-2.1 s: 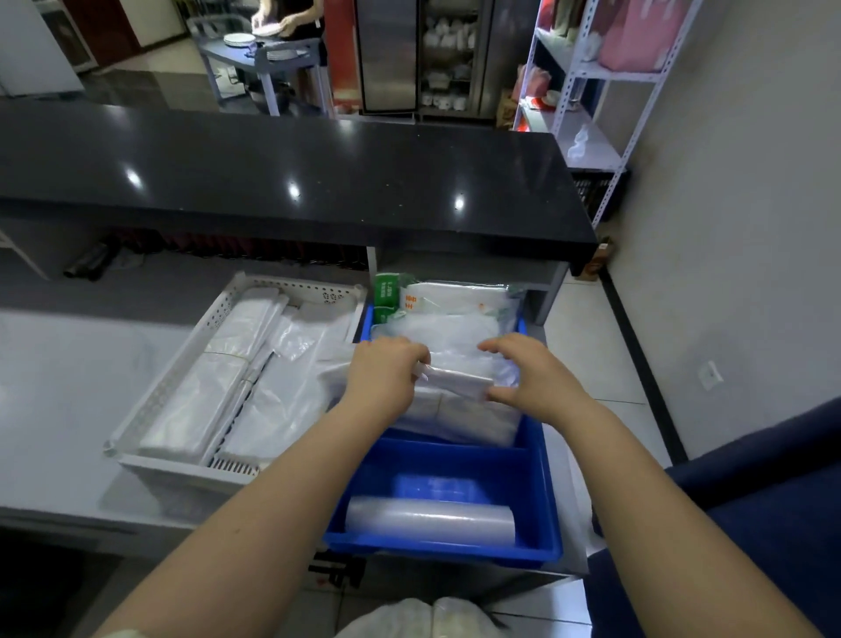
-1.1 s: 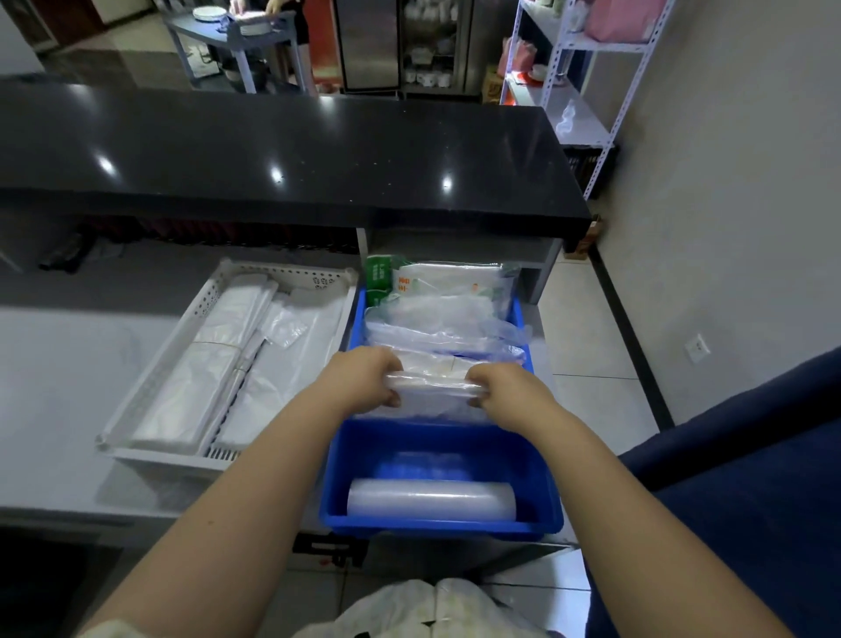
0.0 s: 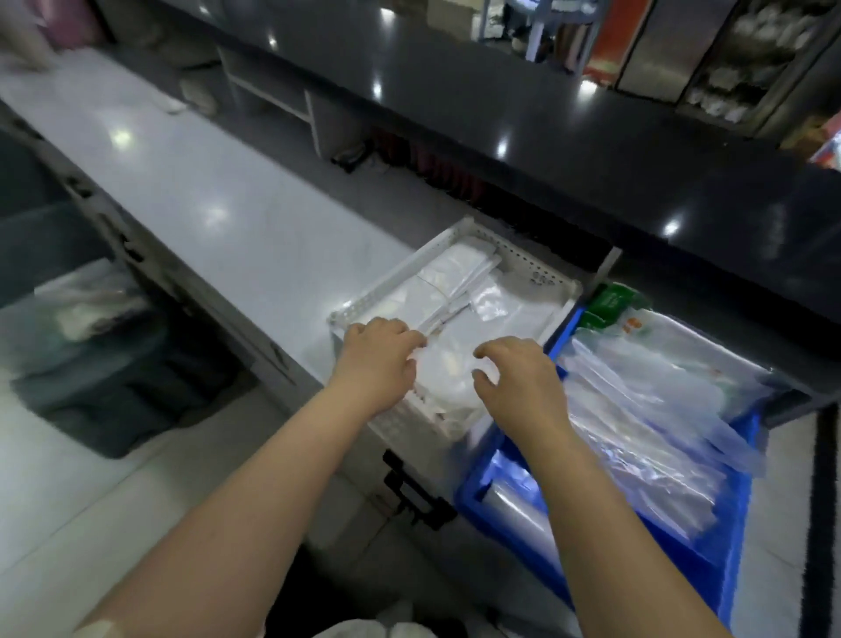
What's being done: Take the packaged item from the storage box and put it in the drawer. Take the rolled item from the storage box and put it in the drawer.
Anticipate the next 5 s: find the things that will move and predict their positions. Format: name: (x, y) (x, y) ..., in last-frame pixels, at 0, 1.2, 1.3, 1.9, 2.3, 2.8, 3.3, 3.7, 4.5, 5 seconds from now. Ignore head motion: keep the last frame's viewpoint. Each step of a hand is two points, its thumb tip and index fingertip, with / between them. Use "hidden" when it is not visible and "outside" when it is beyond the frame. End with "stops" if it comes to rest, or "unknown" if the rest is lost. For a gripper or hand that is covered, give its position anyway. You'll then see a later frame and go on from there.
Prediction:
white bag roll with brown label: hidden (81, 293) (81, 293) (81, 293) (81, 293) (81, 286) (4, 190) outside (71, 173) (190, 476)
white bag roll with brown label: hidden (102, 323) (102, 323) (102, 323) (102, 323) (114, 315) (7, 239) outside (138, 119) (305, 353)
left hand: (413, 354)/(425, 337) outside outside outside (26, 308)/(32, 301) (95, 324)/(94, 320) outside outside (115, 127)/(128, 86) (268, 336)/(298, 298)
right hand: (479, 366)/(476, 349) outside outside (18, 257)/(22, 252) (66, 278)/(72, 269) (97, 292)/(98, 284) (24, 203)/(19, 185) outside (92, 217)/(101, 163) (205, 523)/(230, 462)

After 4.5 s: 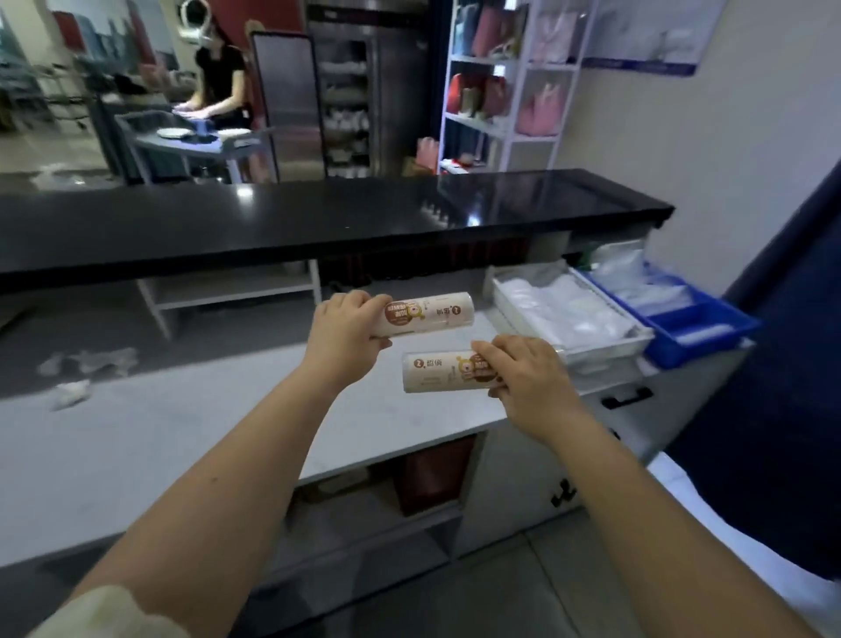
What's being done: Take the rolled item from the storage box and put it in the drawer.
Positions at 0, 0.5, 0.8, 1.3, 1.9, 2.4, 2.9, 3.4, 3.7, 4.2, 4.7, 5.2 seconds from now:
plain cling film roll: (703, 334) (703, 334) (703, 334) (703, 334) (703, 334) (703, 334) (696, 329) (699, 319) (711, 270) (695, 294) (672, 333) (670, 329)
white bag roll with brown label: (470, 371) (748, 364) (724, 344) (695, 305) (687, 312) (707, 306) (708, 306) (708, 306) (708, 306) (708, 306) hidden hidden
white bag roll with brown label: (418, 314) (687, 310) (677, 294) (665, 264) (668, 272) (680, 282) (675, 282) (674, 272) (692, 286) (731, 315) (713, 321) (713, 321)
left hand: (388, 342)/(385, 299) (649, 329)/(649, 296) (646, 309)/(648, 283) (644, 278)/(641, 258) (648, 289)/(640, 269) (659, 306)/(649, 282) (650, 306)/(644, 284) (647, 297)/(640, 274) (665, 310)/(653, 288) (694, 322)/(679, 309) (645, 307)/(632, 295) (632, 319)/(617, 309)
right hand: (496, 392)/(483, 343) (750, 391)/(746, 342) (725, 367)/(719, 328) (704, 318)/(691, 294) (688, 325)/(669, 306) (690, 331)/(671, 326) (687, 335)/(668, 328) (705, 325)/(688, 301) (714, 275)/(703, 251) (705, 292)/(688, 271) (691, 329)/(666, 311) (655, 310)/(641, 304)

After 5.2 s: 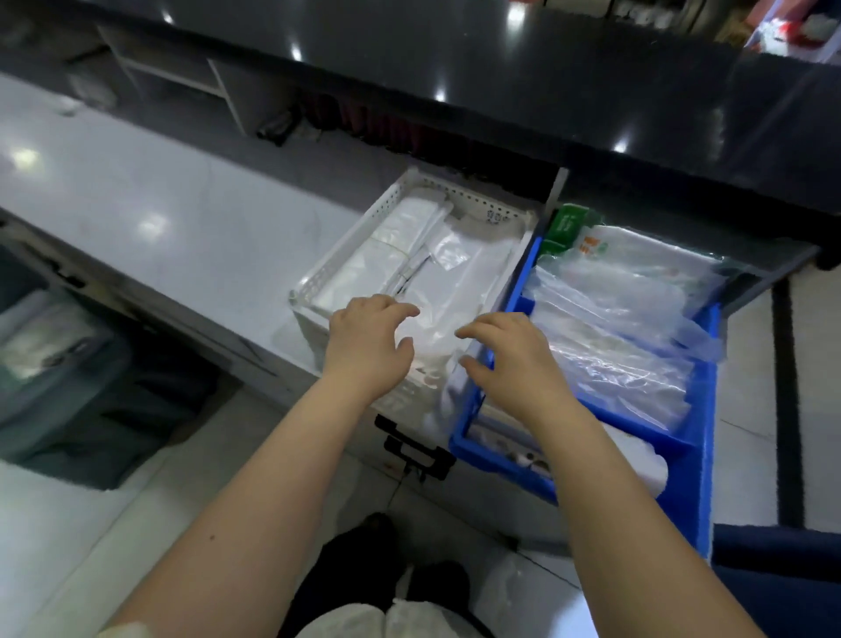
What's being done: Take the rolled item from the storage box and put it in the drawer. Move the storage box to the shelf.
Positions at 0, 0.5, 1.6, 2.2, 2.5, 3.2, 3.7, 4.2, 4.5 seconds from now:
clear plastic storage box: (46, 349) (46, 349) (46, 349) (46, 349) (46, 349) (46, 349) (33, 356) (26, 382) (22, 410)
left hand: (407, 337)/(415, 310) (177, 317)/(185, 286) outside outside outside outside outside outside outside
right hand: (463, 356)/(458, 332) (237, 323)/(230, 302) outside outside outside outside outside outside outside

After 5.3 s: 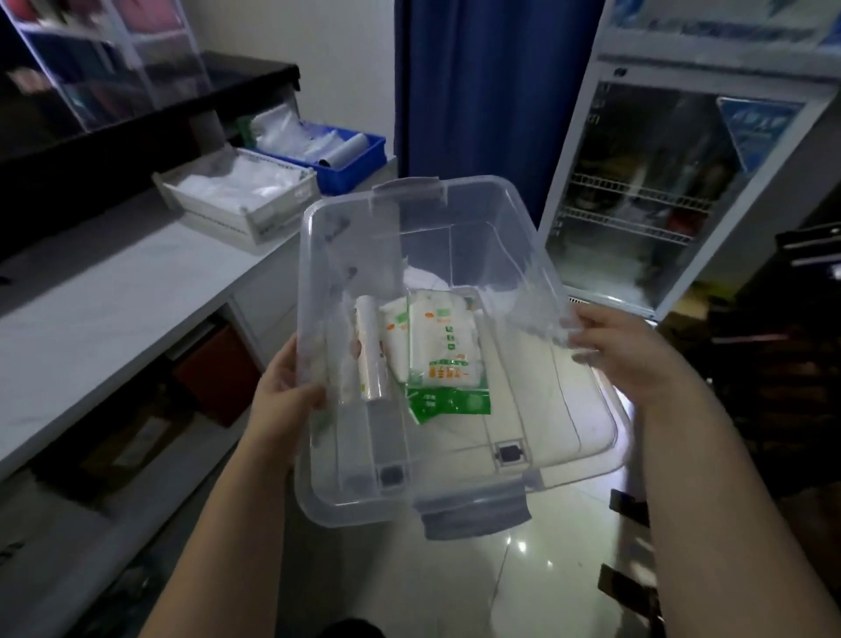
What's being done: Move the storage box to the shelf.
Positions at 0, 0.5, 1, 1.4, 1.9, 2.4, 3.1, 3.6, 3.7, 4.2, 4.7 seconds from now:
clear plastic storage box: (444, 355) (457, 224) (457, 116) (451, 86) (403, 65) (358, 67) (304, 66) (227, 53) (217, 57) (140, 67) (45, 74)
left hand: (333, 396)/(321, 333) (379, 230)/(381, 191) (406, 124)/(398, 100) (417, 104)/(403, 81) (378, 80)/(364, 61) (343, 83)/(328, 61) (301, 81)/(282, 64) (224, 58)/(203, 48) (214, 61)/(192, 53) (149, 76)/(123, 65) (46, 82)/(17, 71)
right hand: (565, 333)/(550, 311) (541, 252)/(540, 221) (520, 148)/(523, 124) (509, 95)/(505, 72) (452, 64)/(446, 48) (406, 65)/(392, 50) (340, 57)/(327, 43) (272, 53)/(255, 39) (260, 55)/(241, 42) (177, 59)/(159, 45) (81, 62)/(68, 53)

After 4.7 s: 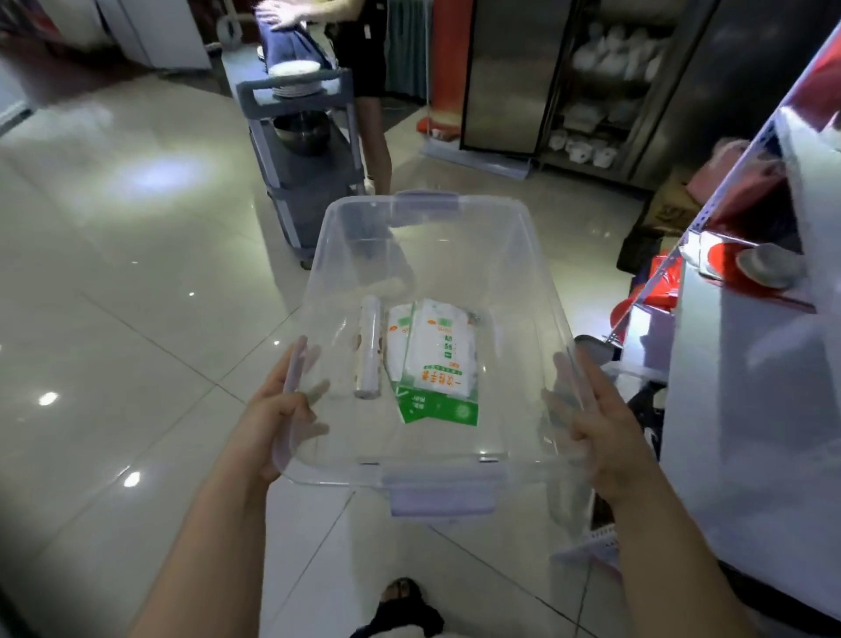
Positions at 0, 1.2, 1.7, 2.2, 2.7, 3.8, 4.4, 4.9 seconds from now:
clear plastic storage box: (434, 349) (536, 109) (575, 140) (596, 180) (595, 218) (638, 282) stops
left hand: (305, 421)/(313, 342) (472, 120)/(494, 92) (520, 127)/(550, 120) (551, 155)/(584, 149) (569, 186)/(591, 201) (611, 249)/(616, 252) (616, 250)/(621, 252) (625, 288)/(638, 292)
right hand: (552, 401)/(571, 350) (574, 137)/(600, 124) (574, 169)/(594, 173) (568, 221)/(581, 226) (571, 241)/(569, 239) (613, 304)/(614, 310) (609, 299)/(614, 313) (572, 319)/(583, 319)

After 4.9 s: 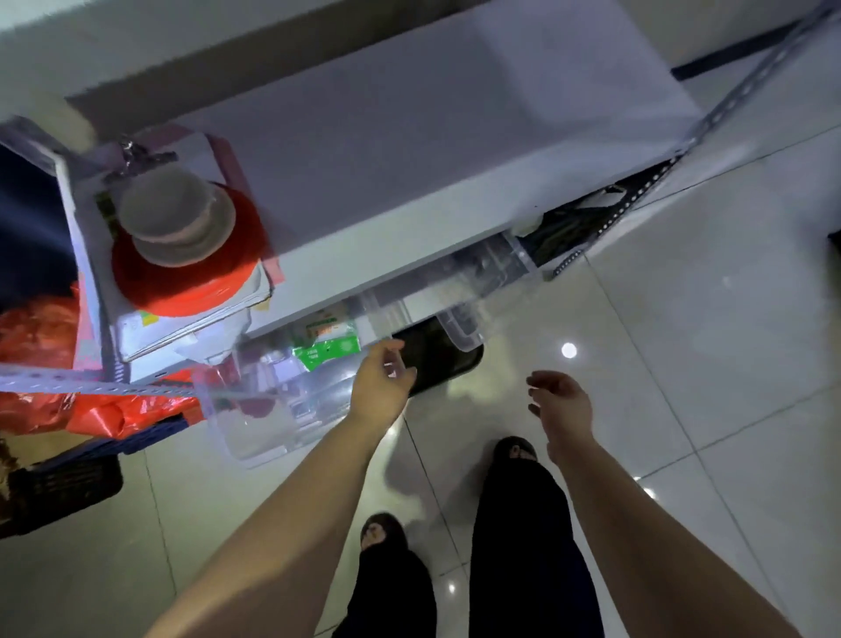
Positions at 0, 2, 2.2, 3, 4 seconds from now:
clear plastic box lid: (473, 287) (434, 345) (457, 341) (337, 386) (290, 376)
right hand: (534, 396)/(531, 379) (515, 371)/(513, 362) (535, 377)/(542, 362) (428, 377)/(436, 353) (372, 383)/(395, 351)

